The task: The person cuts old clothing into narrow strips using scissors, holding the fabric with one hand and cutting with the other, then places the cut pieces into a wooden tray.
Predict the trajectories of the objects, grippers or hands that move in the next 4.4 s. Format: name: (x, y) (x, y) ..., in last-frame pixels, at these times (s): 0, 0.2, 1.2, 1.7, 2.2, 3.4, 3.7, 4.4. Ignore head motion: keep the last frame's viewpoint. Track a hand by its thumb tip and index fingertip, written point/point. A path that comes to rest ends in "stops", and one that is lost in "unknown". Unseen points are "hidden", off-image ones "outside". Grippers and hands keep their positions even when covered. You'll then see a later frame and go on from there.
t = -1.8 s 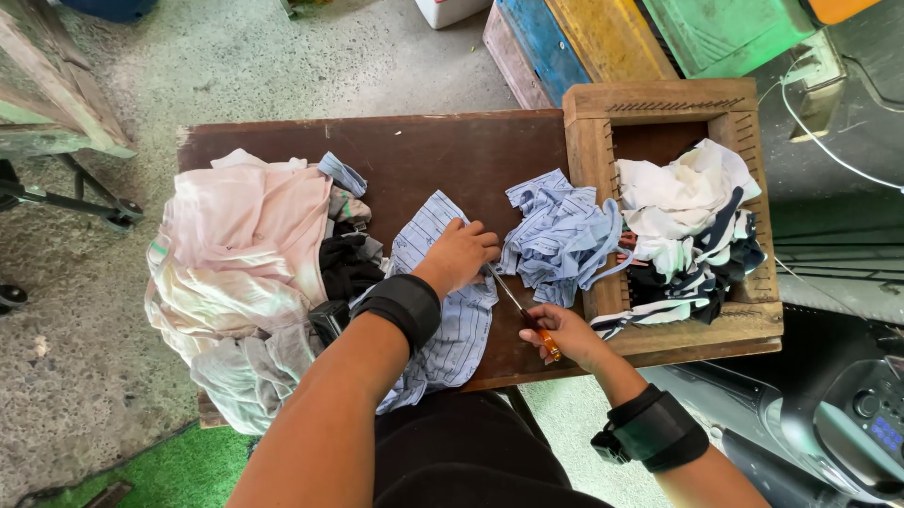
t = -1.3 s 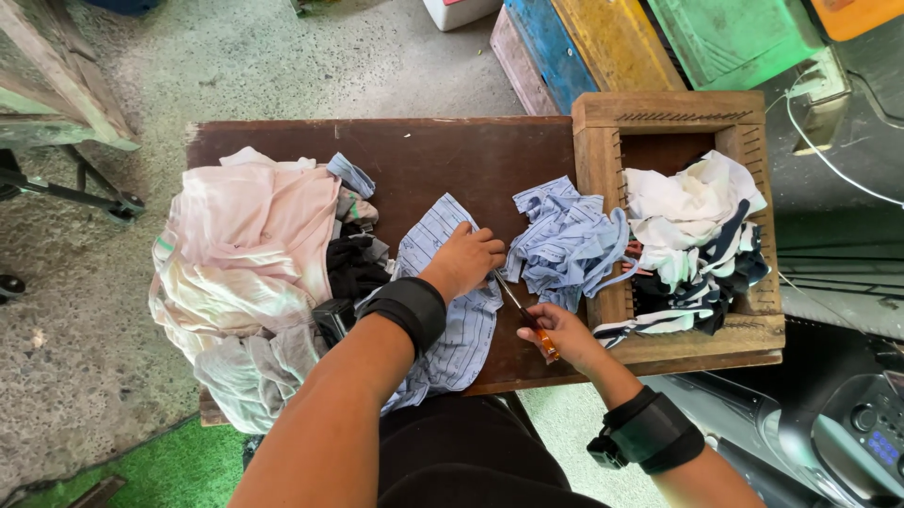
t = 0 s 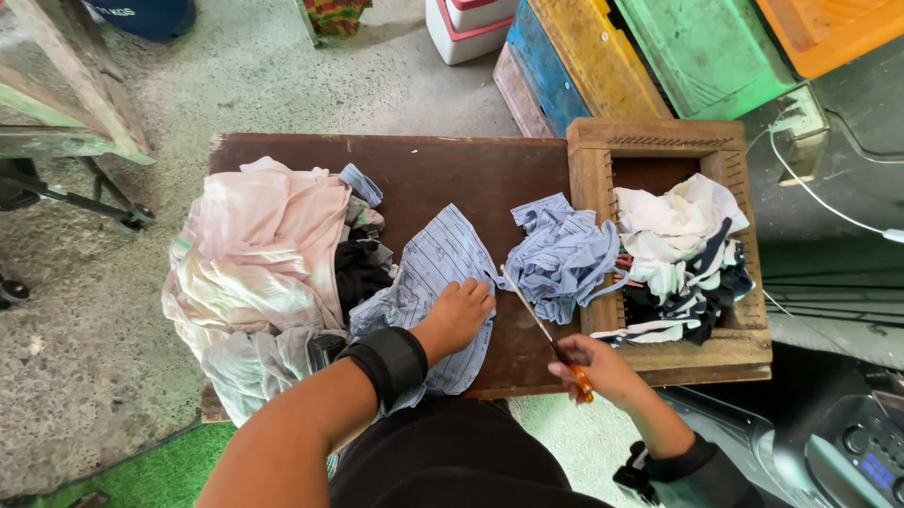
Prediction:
orange-handled scissors: (554, 344) (547, 345) (541, 325) (532, 332) (519, 323) (509, 296) (509, 300) (504, 291)
blue striped shirt piece: (435, 294) (429, 294) (423, 286) (424, 289) (426, 288) (419, 282) stops
left hand: (474, 316)/(483, 303) (483, 315)/(499, 286) (478, 313)/(494, 284) (478, 339)/(496, 297) (479, 342)/(495, 308) (476, 352)/(501, 300) (486, 342)/(495, 301) (481, 324)/(487, 277)
right hand: (552, 367)/(555, 352) (542, 361)/(549, 351) (540, 340)/(546, 340) (529, 349)/(534, 345) (514, 337)/(517, 332) (507, 307)/(510, 306) (507, 313)/(509, 311) (498, 301)/(503, 298)

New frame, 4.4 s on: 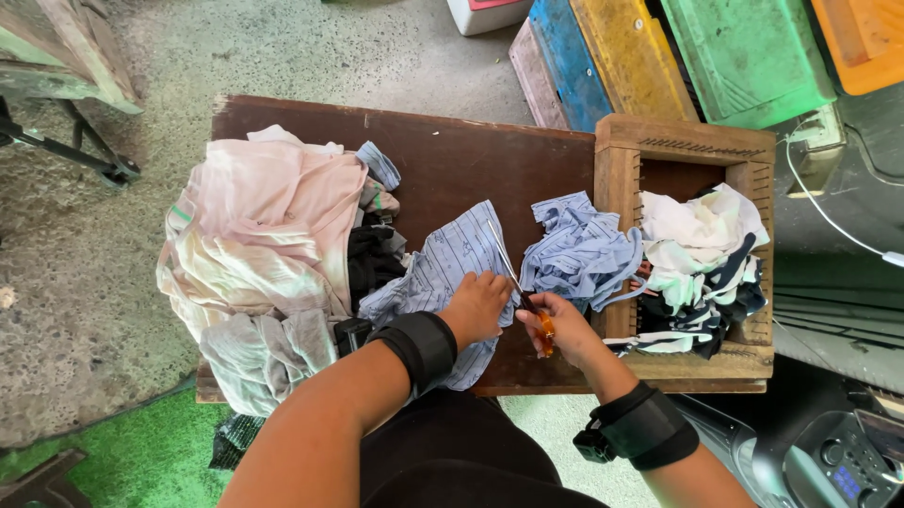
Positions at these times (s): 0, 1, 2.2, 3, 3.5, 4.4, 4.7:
orange-handled scissors: (525, 301) (521, 275) (500, 244) (580, 371) (553, 359) (544, 297) (551, 293)
blue striped shirt piece: (445, 286) (445, 285) (441, 287) (442, 335) (467, 321) (515, 286) (500, 273)
small blue fabric strip: hidden hidden (507, 251) (489, 224) (414, 154) stops
left hand: (497, 331)/(506, 283) (490, 343)/(508, 289) (491, 350)/(512, 296) (479, 222)/(470, 212) (426, 290)/(419, 272) (543, 227)/(543, 245) (514, 216)/(497, 236)
right hand: (519, 312)/(523, 308) (517, 283)/(521, 285) (494, 256)/(501, 253) (573, 392)/(574, 361) (544, 385)/(553, 352) (523, 295)/(533, 257) (534, 311)/(532, 276)

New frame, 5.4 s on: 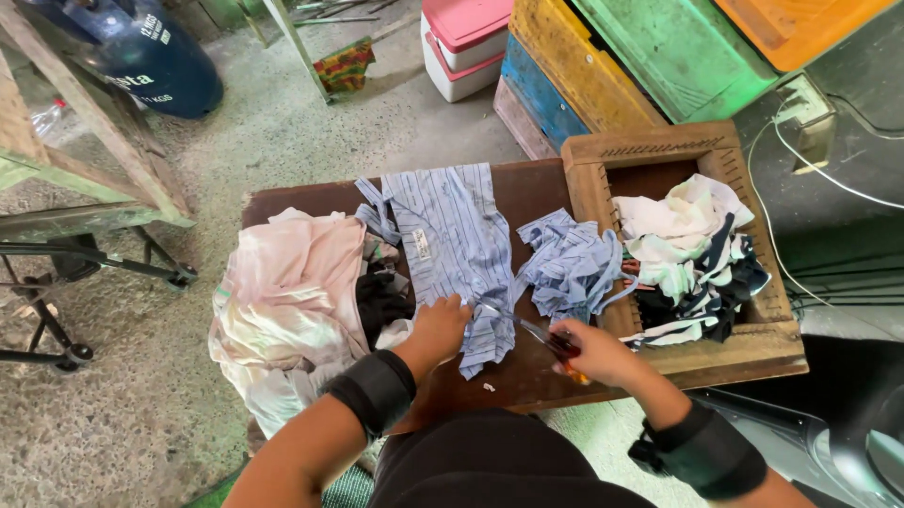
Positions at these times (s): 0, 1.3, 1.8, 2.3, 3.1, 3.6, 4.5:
orange-handled scissors: (555, 344) (568, 349) (576, 380) (582, 414) (591, 420) (588, 441) (553, 419)
blue striped shirt piece: (459, 261) (453, 283) (449, 281) (454, 278) (453, 280) (457, 274) (454, 267)
left hand: (455, 329)/(463, 315) (445, 366)/(463, 297) (448, 391)/(489, 357) (483, 352)/(501, 320) (477, 390)/(509, 371) (528, 350)/(542, 351) (533, 345)/(533, 352)
right hand: (552, 370)/(550, 335) (581, 389)/(576, 354) (587, 403)/(579, 374) (596, 436)/(582, 408) (599, 443)/(592, 416) (590, 471)/(586, 436) (552, 449)/(552, 412)

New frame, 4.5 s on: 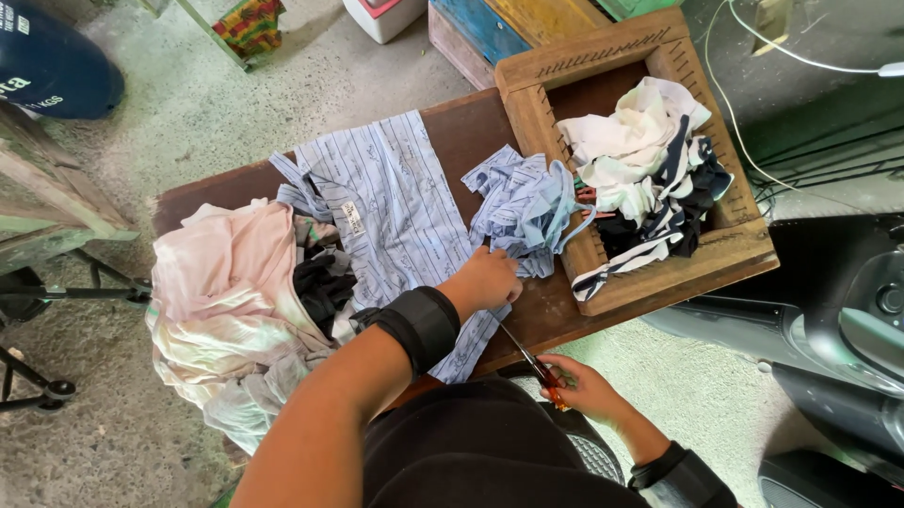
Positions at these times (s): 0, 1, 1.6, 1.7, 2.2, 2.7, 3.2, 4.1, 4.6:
orange-handled scissors: (537, 365) (545, 388) (536, 393) (535, 390) (539, 391) (521, 378) (511, 348) (528, 334) (520, 342)
blue striped shirt piece: (401, 237) (404, 255) (401, 253) (405, 247) (406, 251) (400, 252) (393, 234) (401, 232) (404, 232)
left hand: (503, 298)/(503, 305) (463, 363)/(478, 347) (454, 365)/(482, 349) (464, 354)/(482, 329) (481, 322)/(502, 314) (472, 337)/(505, 297) (434, 252)/(418, 215) (455, 347)/(468, 311) (448, 345)/(465, 316)
right hand: (539, 394)/(535, 358) (551, 411)/(542, 380) (535, 412)/(531, 381) (538, 412)/(532, 381) (535, 404)/(532, 377) (520, 396)/(516, 376) (510, 363)/(509, 344) (531, 352)/(526, 336) (521, 361)/(519, 340)

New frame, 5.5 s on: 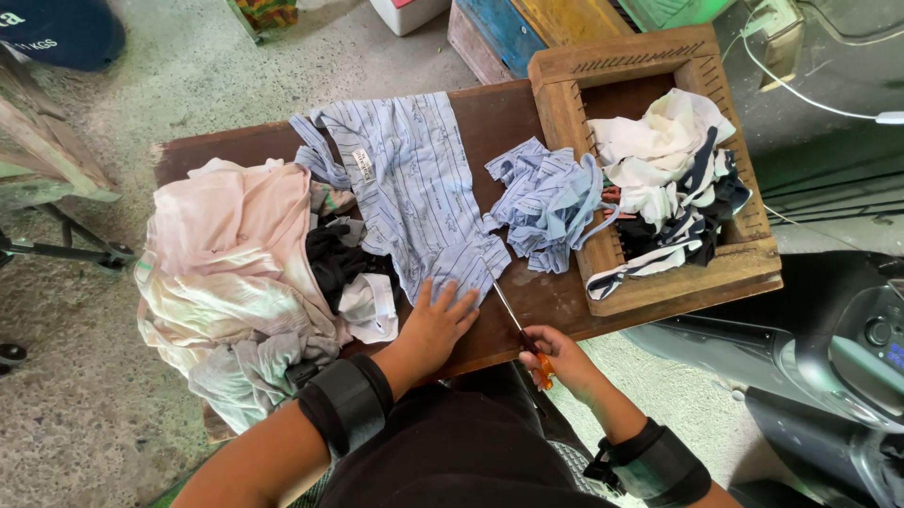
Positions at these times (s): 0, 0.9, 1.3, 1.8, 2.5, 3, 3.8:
left hand: (458, 333)/(474, 307) (459, 335)/(477, 307) (456, 338)/(478, 306) (465, 325)/(481, 294) (477, 288)/(495, 261) (471, 300)/(497, 269) (472, 297)/(497, 266)

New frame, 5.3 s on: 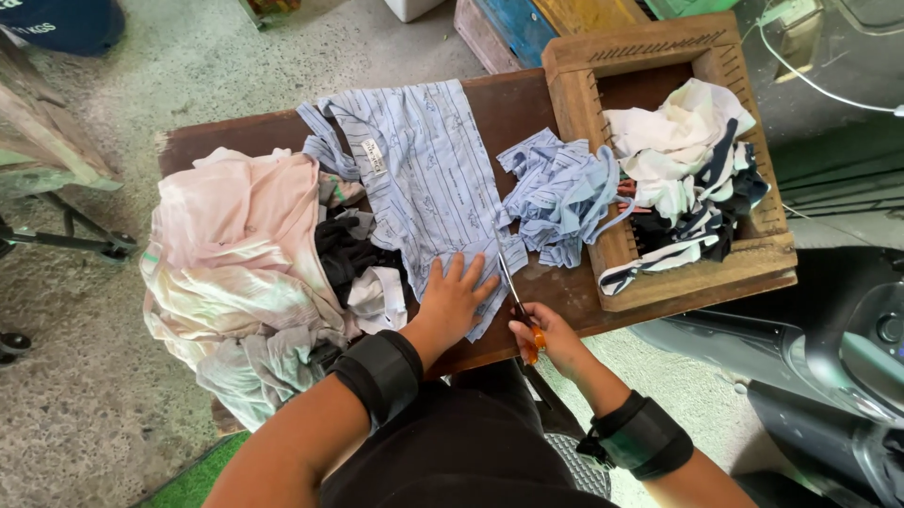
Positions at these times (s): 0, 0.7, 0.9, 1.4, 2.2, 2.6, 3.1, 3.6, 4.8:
orange-handled scissors: (520, 310) (527, 316) (536, 322) (565, 341) (558, 324) (556, 328) (529, 313) (524, 308) (524, 297)
left hand: (478, 320)/(497, 276) (492, 317)/(499, 274) (488, 315)/(500, 274) (501, 316)/(516, 264) (502, 324)/(508, 273) (501, 326)/(509, 275) (503, 327)/(513, 275) (504, 326)/(517, 275) (502, 332)/(511, 289)
right hand: (513, 323)/(512, 315) (523, 332)/(521, 319) (529, 336)/(530, 321) (564, 358)/(561, 343) (558, 339)/(560, 333) (554, 342)/(555, 336) (527, 327)/(525, 317) (520, 322)/(516, 316) (521, 311)/(519, 309)

